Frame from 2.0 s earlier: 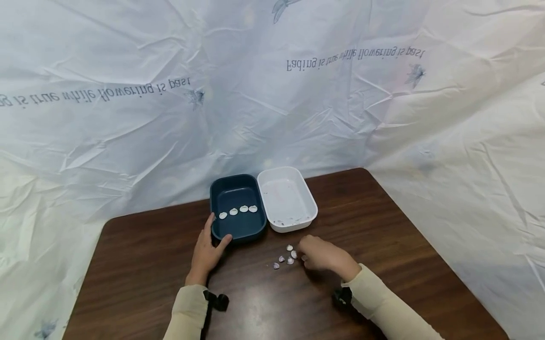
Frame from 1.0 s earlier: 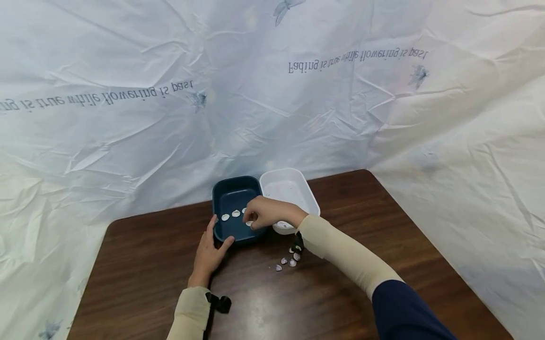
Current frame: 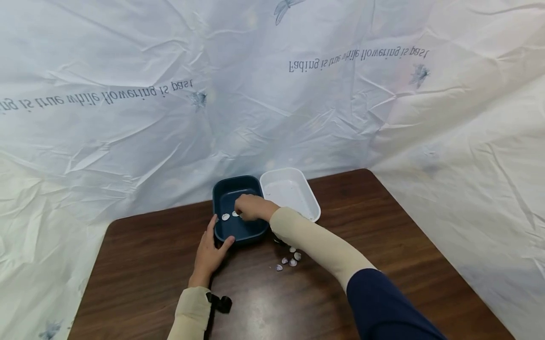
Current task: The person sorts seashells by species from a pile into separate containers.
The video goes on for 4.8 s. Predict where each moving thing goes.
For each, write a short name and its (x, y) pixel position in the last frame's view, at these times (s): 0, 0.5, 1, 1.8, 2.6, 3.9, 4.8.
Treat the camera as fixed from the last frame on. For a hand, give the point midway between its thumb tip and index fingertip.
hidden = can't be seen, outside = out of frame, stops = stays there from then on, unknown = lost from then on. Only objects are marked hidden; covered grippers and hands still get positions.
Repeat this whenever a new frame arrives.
small purple-white seashell: (293, 263) (293, 263) (293, 263) (293, 263) hidden (291, 249) (280, 202)
right hand: (239, 218) (238, 218) (241, 217) (263, 232) (292, 266) (289, 253) (278, 206)

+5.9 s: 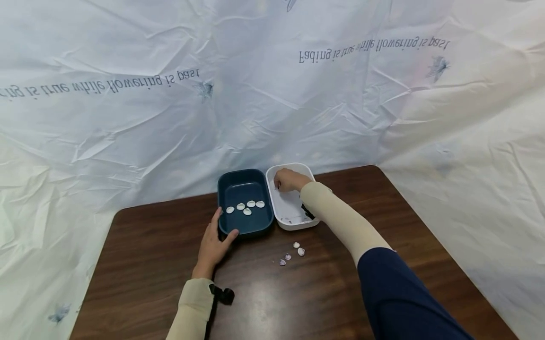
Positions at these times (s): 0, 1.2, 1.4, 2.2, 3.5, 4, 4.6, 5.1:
small purple-white seashell: (288, 257) (288, 257) (288, 257) hidden hidden (287, 214) (288, 186) hidden
right hand: (279, 189) (281, 197) (283, 217) (289, 261) (291, 257) (287, 219) (289, 190) (289, 186)

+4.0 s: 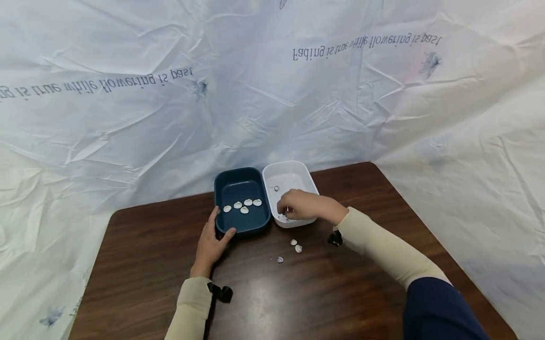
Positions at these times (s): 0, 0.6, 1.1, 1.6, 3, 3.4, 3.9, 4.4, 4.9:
small purple-white seashell: (284, 212) (284, 184) hidden hidden (285, 189) stops
small purple-white seashell: (298, 248) (298, 248) (298, 248) (298, 248) (298, 248) (298, 248) (299, 242) (299, 236) (299, 228)
right hand: (284, 216) (285, 188) (286, 184) (283, 187) (286, 229) (294, 244) (300, 251) (299, 252) (303, 235)

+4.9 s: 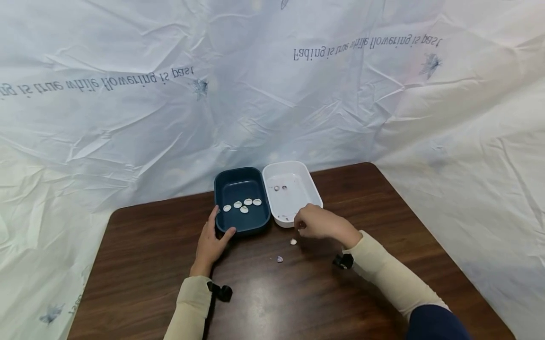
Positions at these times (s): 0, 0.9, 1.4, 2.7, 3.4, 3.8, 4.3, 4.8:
small purple-white seashell: (299, 228) (295, 188) (292, 189) stops
right hand: (302, 234) (295, 194) (294, 190) (291, 187) (294, 230) (294, 230) (287, 227) (293, 247)

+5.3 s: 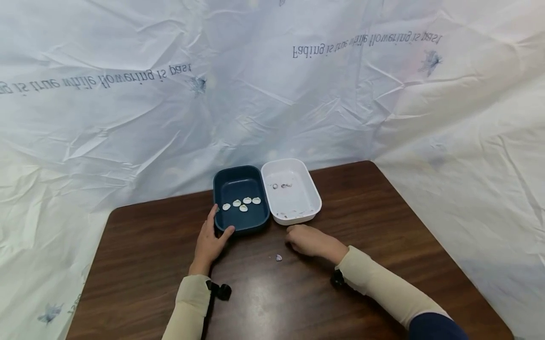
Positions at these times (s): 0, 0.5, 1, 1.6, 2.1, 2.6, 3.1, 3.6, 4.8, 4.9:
right hand: (292, 248) (290, 241) (283, 202) (279, 188) (273, 194) (275, 186) (274, 224) (280, 264) (281, 246) (281, 242)

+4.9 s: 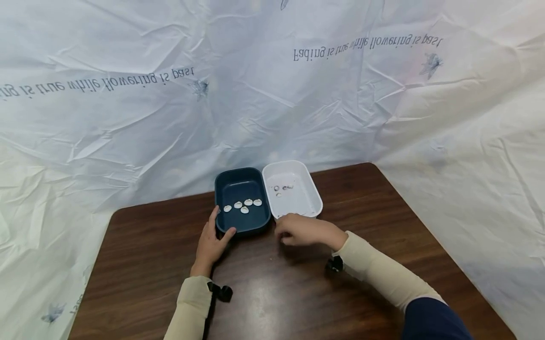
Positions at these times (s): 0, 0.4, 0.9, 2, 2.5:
small purple-white seashell: hidden (283, 214) (283, 193) hidden (286, 194)
right hand: (282, 244) (283, 219) (281, 198) (284, 194) (284, 191)

